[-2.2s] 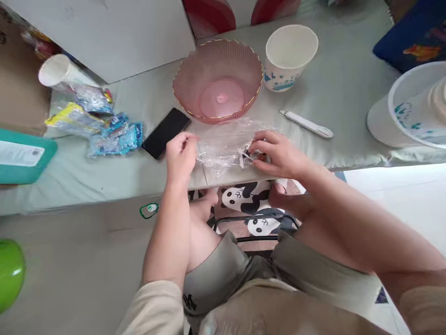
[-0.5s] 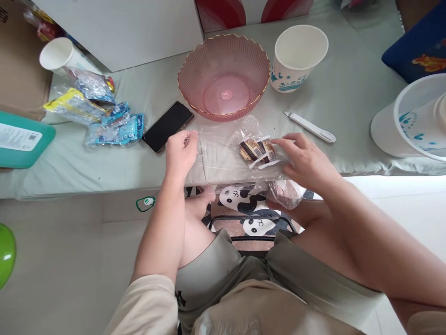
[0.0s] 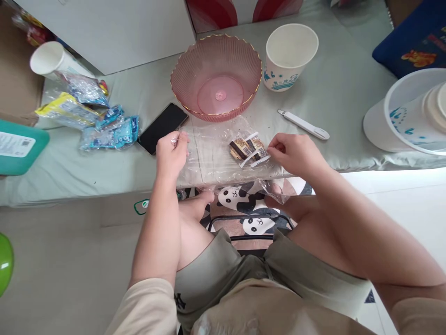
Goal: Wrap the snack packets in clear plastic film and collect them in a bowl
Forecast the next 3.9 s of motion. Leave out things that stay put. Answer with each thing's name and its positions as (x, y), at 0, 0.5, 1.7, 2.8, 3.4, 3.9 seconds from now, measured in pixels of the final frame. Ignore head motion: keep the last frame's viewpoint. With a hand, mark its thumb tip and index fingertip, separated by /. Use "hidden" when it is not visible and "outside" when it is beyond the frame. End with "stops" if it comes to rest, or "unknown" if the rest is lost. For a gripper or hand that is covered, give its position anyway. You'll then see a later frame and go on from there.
bunch of small cracker packets: (248, 151) (248, 151) (292, 123) (216, 93) stops
left hand: (184, 134)/(188, 145) (187, 135)/(191, 145) (187, 134)/(191, 147) (191, 140)/(202, 151) (181, 129)/(191, 146) (197, 129)/(196, 142)
right hand: (271, 152)/(269, 155) (262, 141)/(262, 134) (295, 120)/(284, 118) (258, 128)/(265, 112) (250, 148)/(258, 146) (263, 130)/(274, 131)

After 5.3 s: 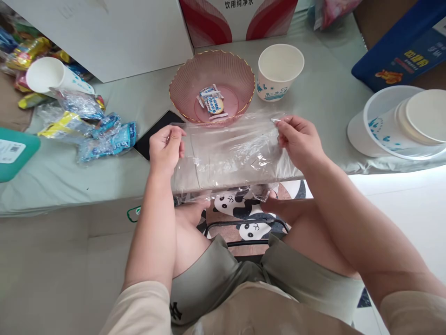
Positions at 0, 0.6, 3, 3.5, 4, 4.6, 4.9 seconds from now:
clear plastic film sheet: (230, 156) (247, 143) (272, 142) (249, 146) (254, 148) (257, 151) (251, 143)
left hand: (179, 121)/(183, 138) (217, 162)/(208, 155) (230, 148)/(237, 152) (195, 128)/(206, 142) (218, 155)/(211, 142) (214, 155)/(205, 139) (198, 136)/(194, 136)
right hand: (271, 123)/(278, 129) (307, 104)/(306, 104) (317, 103)/(315, 107) (303, 110)/(301, 112) (306, 109)/(305, 107) (310, 111)/(312, 110) (290, 122)/(304, 106)

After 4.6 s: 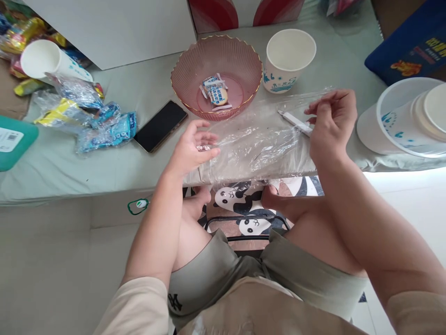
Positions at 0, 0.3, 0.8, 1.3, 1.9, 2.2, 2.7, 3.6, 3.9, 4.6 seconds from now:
clear plastic film sheet: (261, 144) (255, 136) (248, 135) (248, 141) (241, 155) (241, 155) (234, 155) (243, 153) (240, 163) (249, 151)
left hand: (216, 148)/(208, 130) (200, 127)/(196, 128) (204, 137)/(191, 119) (204, 126)/(193, 127) (197, 134)/(184, 137) (199, 140)/(191, 134) (195, 130)/(183, 134) (197, 142)/(196, 129) (206, 153)/(207, 133) (177, 123)/(218, 132)
right hand: (320, 102)/(321, 102) (297, 115)/(313, 97) (292, 116)/(302, 122) (281, 123)/(297, 118) (279, 135)/(289, 136) (283, 135)/(287, 134) (278, 140)/(286, 135) (297, 143)/(291, 150) (279, 136)/(276, 133) (258, 150)/(266, 155)

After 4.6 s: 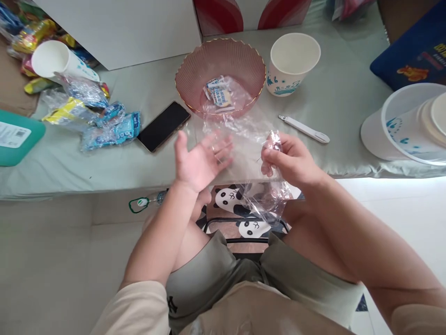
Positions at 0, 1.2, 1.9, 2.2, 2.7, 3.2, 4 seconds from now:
clear plastic film sheet: (251, 154) (251, 141) (263, 181) (246, 164) (240, 154) (244, 155) (248, 164)
left hand: (180, 124)/(220, 134) (243, 160)/(245, 162) (235, 207)/(232, 192) (224, 180)/(218, 143) (227, 147)/(213, 124) (228, 145)/(216, 132) (225, 148)/(230, 159)
right hand: (259, 153)/(268, 158) (272, 146)/(273, 156) (285, 194)/(279, 179) (273, 168)/(277, 170) (259, 152)/(274, 131) (249, 155)/(257, 156) (278, 153)/(270, 162)

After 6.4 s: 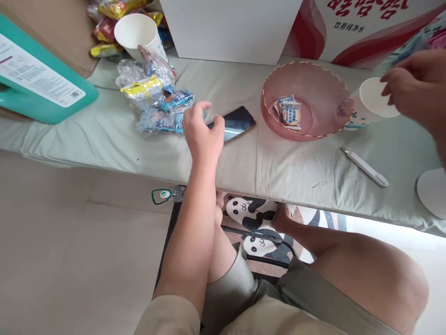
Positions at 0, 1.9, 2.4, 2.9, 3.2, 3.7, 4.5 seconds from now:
bunch of blue snack packets: (174, 122) hidden (314, 202) (296, 168) (289, 172) (299, 166) (289, 158)
film-wrapped blue snack packets: (152, 121) hidden (444, 233) (359, 172) (339, 171) stops
white utility knife: (366, 167) (366, 167) (366, 167) (366, 167) (363, 162) (366, 177) (347, 212)
clear plastic film sheet: hidden hidden (353, 232) (316, 173) (304, 174) (309, 169) (298, 162)
right hand: (389, 76)/(376, 91) (347, 227)/(339, 237) (370, 234)/(368, 214) (342, 174)/(337, 165) (351, 166)/(354, 155) (359, 184)/(342, 188) (346, 202)/(336, 215)

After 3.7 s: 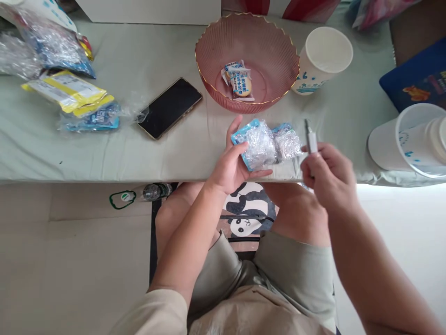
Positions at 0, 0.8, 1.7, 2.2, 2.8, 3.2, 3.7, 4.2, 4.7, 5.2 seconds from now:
bunch of blue snack packets: (254, 144) (240, 142) (261, 168) (254, 167) (233, 145) (252, 161) (251, 152) (242, 154) (234, 156) (247, 157)
white utility knife: (311, 144) (299, 184) (324, 152) stops
clear plastic film sheet: (257, 145) (246, 140) (268, 151) (250, 167) (236, 150) (257, 137) (261, 142) (223, 180) (198, 142) (208, 137)
left hand: (251, 142)/(242, 117) (235, 134)/(240, 118) (266, 166)/(259, 153) (244, 155)/(245, 149) (222, 133)/(227, 126) (246, 144)/(247, 141) (247, 135)/(243, 134) (193, 121)/(201, 125) (177, 150)/(168, 125) (236, 186)/(245, 161)
right hand: (303, 153)/(292, 159) (296, 174)/(290, 188) (283, 134)/(286, 139) (256, 172)/(255, 172) (264, 207)/(262, 213) (260, 162)/(266, 156) (278, 141)/(276, 149) (213, 113)/(201, 119) (259, 171)/(243, 168) (259, 182)/(258, 184)

